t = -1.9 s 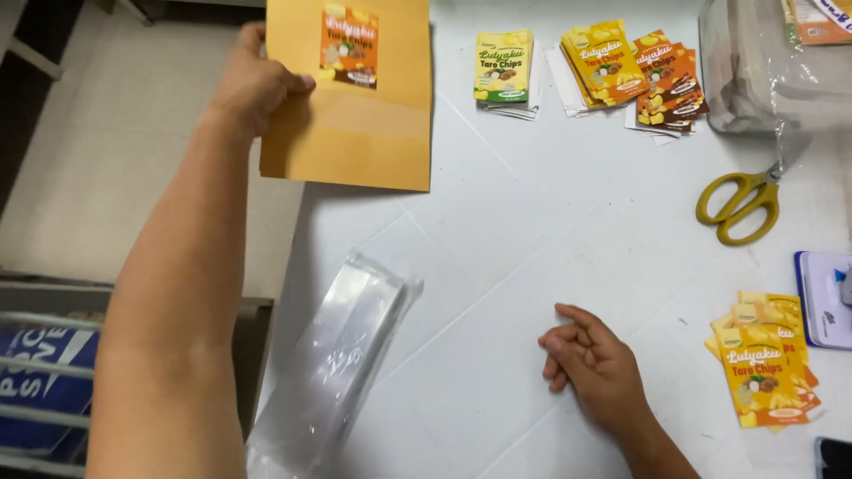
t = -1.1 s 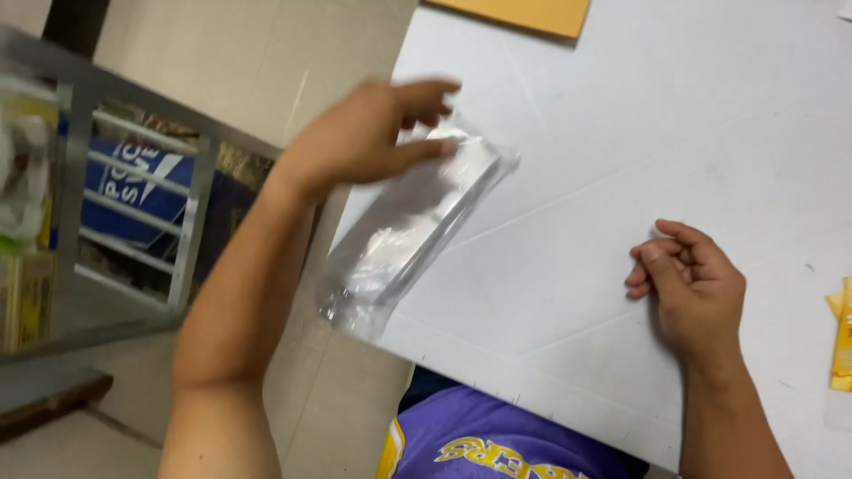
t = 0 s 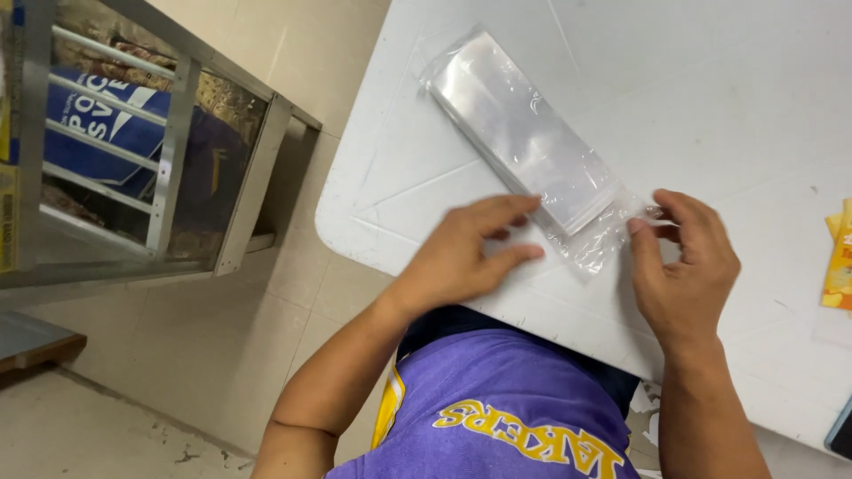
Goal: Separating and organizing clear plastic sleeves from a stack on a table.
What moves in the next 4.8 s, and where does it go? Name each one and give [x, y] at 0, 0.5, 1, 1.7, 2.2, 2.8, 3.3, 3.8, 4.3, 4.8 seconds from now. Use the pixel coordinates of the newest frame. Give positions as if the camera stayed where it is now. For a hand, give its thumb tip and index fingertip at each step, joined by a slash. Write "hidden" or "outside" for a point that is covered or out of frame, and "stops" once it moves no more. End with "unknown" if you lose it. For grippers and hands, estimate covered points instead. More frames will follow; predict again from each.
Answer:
wrapped pack of clear plastic sleeves: [527, 137] [527, 142] [555, 164] [563, 158] [538, 143] [550, 140] [526, 137] stops
left hand: [539, 252]/[542, 202] [471, 74]/[444, 43] [447, 75]/[448, 92] [453, 73]/[452, 67] [458, 62]/[453, 53] [544, 125]/[497, 43] [579, 218]/[632, 138] [584, 232]/[634, 148] stops
right hand: [641, 218]/[658, 194] [627, 246]/[622, 223] [651, 214]/[640, 208] [665, 195]/[673, 170] [617, 230]/[669, 153] [634, 229]/[680, 160] [675, 197]/[693, 153] [670, 200]/[687, 169] [686, 196]/[694, 168] [689, 196]/[718, 161]

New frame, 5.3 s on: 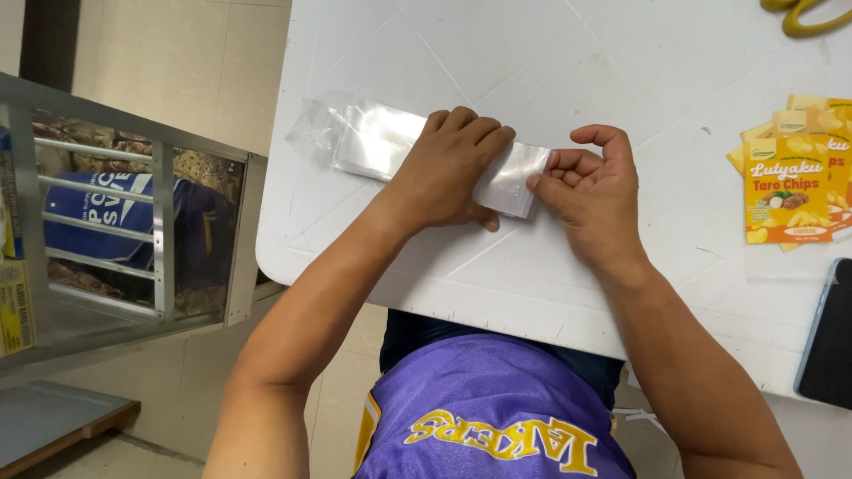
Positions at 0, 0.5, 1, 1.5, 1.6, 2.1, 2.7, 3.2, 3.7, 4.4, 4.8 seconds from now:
wrapped pack of clear plastic sleeves: [434, 156] [434, 152] [428, 154] [424, 149] [424, 149] [416, 150] [412, 148] [375, 145] stops
stack of clear plastic sleeves: hidden hidden hidden [519, 171] [517, 170] [545, 169] [554, 165] [672, 178] [492, 152] [586, 160] [551, 136]
left hand: [493, 230]/[513, 139] [499, 236]/[512, 125] [501, 233]/[505, 133] [495, 230]/[499, 133] [497, 230]/[501, 134] [492, 228]/[485, 130] [481, 219]/[486, 120] [373, 227]/[436, 182] [494, 156]/[526, 121] [562, 215]/[590, 181] [565, 164]/[565, 158]
right hand: [530, 185]/[574, 136] [554, 158]/[554, 143] [534, 170]/[534, 150] [543, 155]/[536, 141] [535, 167]/[534, 143] [615, 163]/[630, 137] [576, 162]/[609, 136] [743, 190]/[808, 175] [566, 214]/[606, 200] [607, 142]/[620, 140] [576, 141]/[584, 129]

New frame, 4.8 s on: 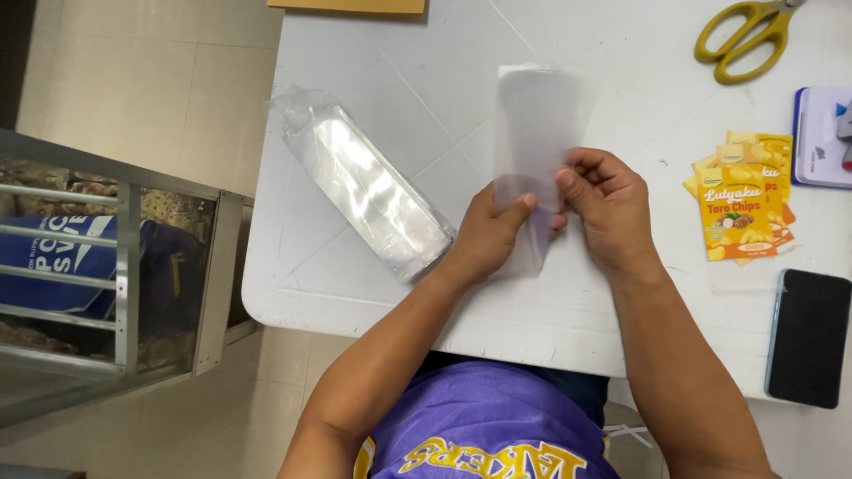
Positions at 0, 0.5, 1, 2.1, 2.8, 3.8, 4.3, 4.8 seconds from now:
stack of clear plastic sleeves: [535, 170] [521, 165] [522, 161] [539, 160] [556, 166] [609, 165] [593, 165] [553, 168]
left hand: [551, 196]/[549, 190] [533, 178]/[539, 179] [539, 194]/[530, 181] [522, 190]/[521, 171] [527, 186]/[530, 179] [494, 173]/[508, 174] [447, 241]/[448, 230] [410, 258]/[405, 263]
right hand: [558, 175]/[563, 164] [575, 163]/[580, 160] [591, 155]/[601, 160] [596, 158]/[598, 153] [596, 158]/[611, 147] [626, 157]/[628, 153] [618, 131]/[627, 139] [571, 143]/[607, 98]

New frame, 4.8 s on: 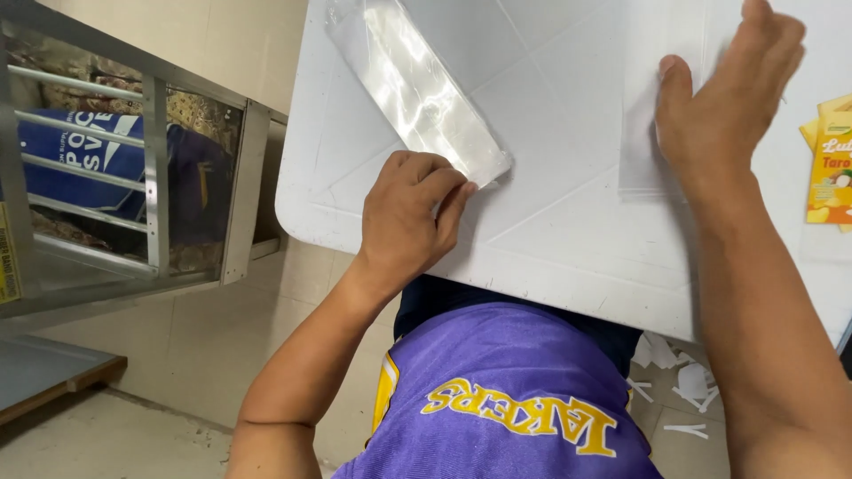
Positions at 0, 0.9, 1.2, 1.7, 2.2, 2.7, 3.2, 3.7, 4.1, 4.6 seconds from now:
small bunch of clear plastic sleeves: hidden hidden hidden [496, 201] [511, 216] [502, 204] [558, 247] [600, 207] [557, 167] [562, 154]
left hand: [468, 182]/[461, 188] [468, 193]/[457, 165] [476, 209]/[454, 149] [463, 201]/[459, 149] [460, 203]/[456, 149] [463, 204]/[453, 150] [488, 286]/[472, 272] [603, 223]/[605, 182] [564, 184]/[563, 157] [584, 164]/[582, 138]
right hand: [675, 64]/[745, 1] [480, 168]/[480, 166] [473, 164]/[473, 156] [527, 164]/[530, 144] [544, 207]/[556, 172] [508, 174]/[521, 145] [613, 267]/[598, 249] [645, 237]/[655, 219] [699, 101]/[736, 82] [681, 109]/[695, 103]

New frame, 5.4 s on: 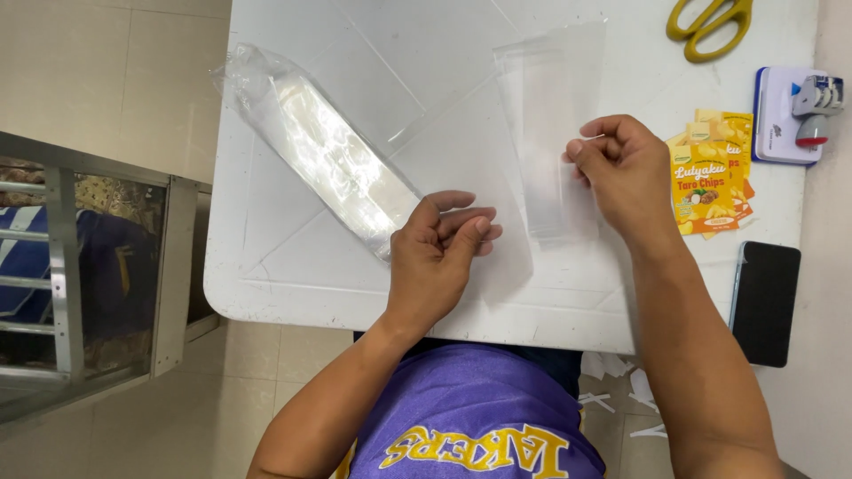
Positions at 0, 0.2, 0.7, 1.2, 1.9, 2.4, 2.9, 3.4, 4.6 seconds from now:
small bunch of clear plastic sleeves: [463, 200] [465, 200] [557, 119] hidden hidden hidden hidden hidden hidden
single clear plastic sleeve: hidden hidden hidden hidden [410, 226] [404, 234] [597, 180] [548, 148] hidden
left hand: [483, 219]/[474, 202] [482, 221]/[472, 205] [493, 248]/[486, 241] [402, 255]/[374, 230] [408, 256]/[378, 233] [402, 278]/[372, 274] [410, 259]/[387, 250] [384, 228]/[379, 240] [389, 228]/[384, 232]
right hand: [575, 145]/[584, 135] [568, 149]/[603, 122] [575, 140]/[595, 121] [443, 239]/[449, 223] [422, 221]/[437, 193] [423, 234]/[429, 215] [653, 192]/[651, 183] [592, 179]/[604, 173] [404, 213]/[414, 190]

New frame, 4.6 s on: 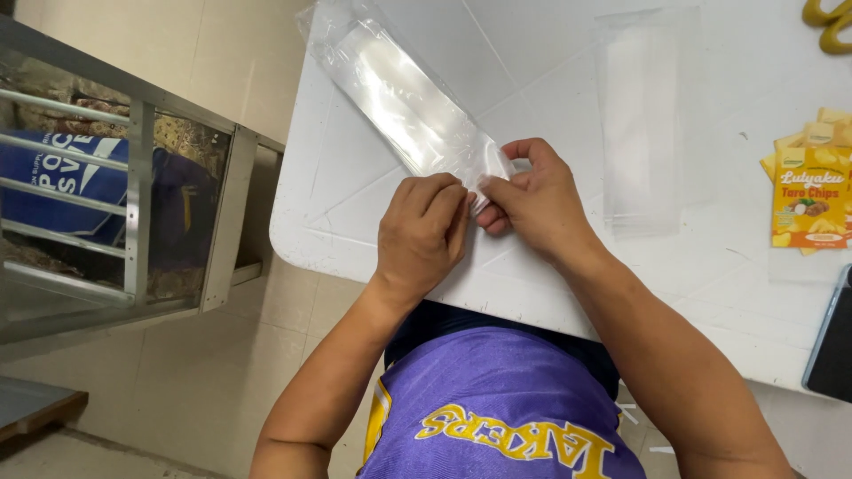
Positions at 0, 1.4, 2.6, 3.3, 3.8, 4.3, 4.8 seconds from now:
small bunch of clear plastic sleeves: [482, 180] [480, 221] [527, 225] [521, 211] [436, 192] [438, 192] [445, 199]
single clear plastic sleeve: hidden hidden hidden [574, 243] [742, 94] [651, 123] hidden
left hand: [470, 192]/[463, 195] [460, 235]/[439, 236] [543, 236]/[571, 237] [552, 240]/[551, 211] [468, 215]/[486, 206] [471, 215]/[492, 216] [476, 222]/[496, 218]
right hand: [482, 180]/[494, 158] [519, 254]/[517, 233] [563, 305]/[562, 283] [586, 283]/[592, 277] [750, 163]/[764, 148] [691, 157]/[724, 142] [598, 162]/[685, 120]

